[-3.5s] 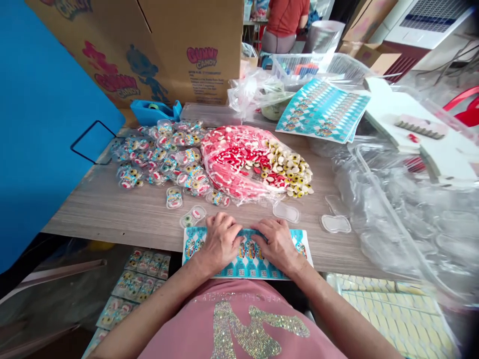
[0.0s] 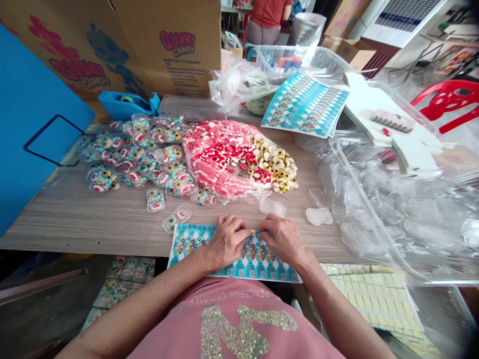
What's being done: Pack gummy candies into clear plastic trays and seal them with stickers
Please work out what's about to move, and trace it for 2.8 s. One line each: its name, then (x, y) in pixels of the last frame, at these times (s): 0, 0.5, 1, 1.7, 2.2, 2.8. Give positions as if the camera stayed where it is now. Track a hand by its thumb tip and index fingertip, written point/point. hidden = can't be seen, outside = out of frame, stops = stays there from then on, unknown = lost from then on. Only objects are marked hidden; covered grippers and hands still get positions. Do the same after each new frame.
left hand: (245, 237)/(253, 236) (247, 238)/(253, 236) (247, 237)/(253, 235) (255, 241)/(259, 236) stops
right hand: (261, 230)/(259, 235) (266, 237)/(259, 242) (268, 237)/(262, 230) (274, 233)/(270, 226) (275, 234)/(269, 235) (277, 243)/(268, 242)

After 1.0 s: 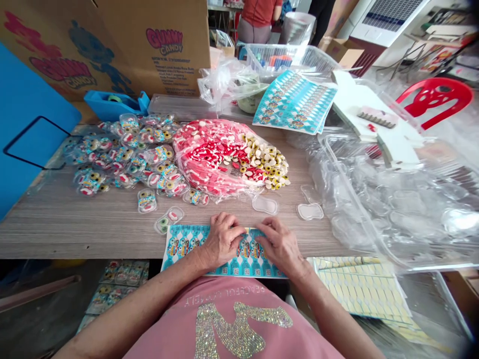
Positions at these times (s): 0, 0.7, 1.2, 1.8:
left hand: (241, 235)/(247, 233) (249, 239)/(253, 233) stops
right hand: (261, 235)/(256, 227) (267, 230)/(263, 224) (268, 231)/(263, 233) (270, 240)/(262, 240)

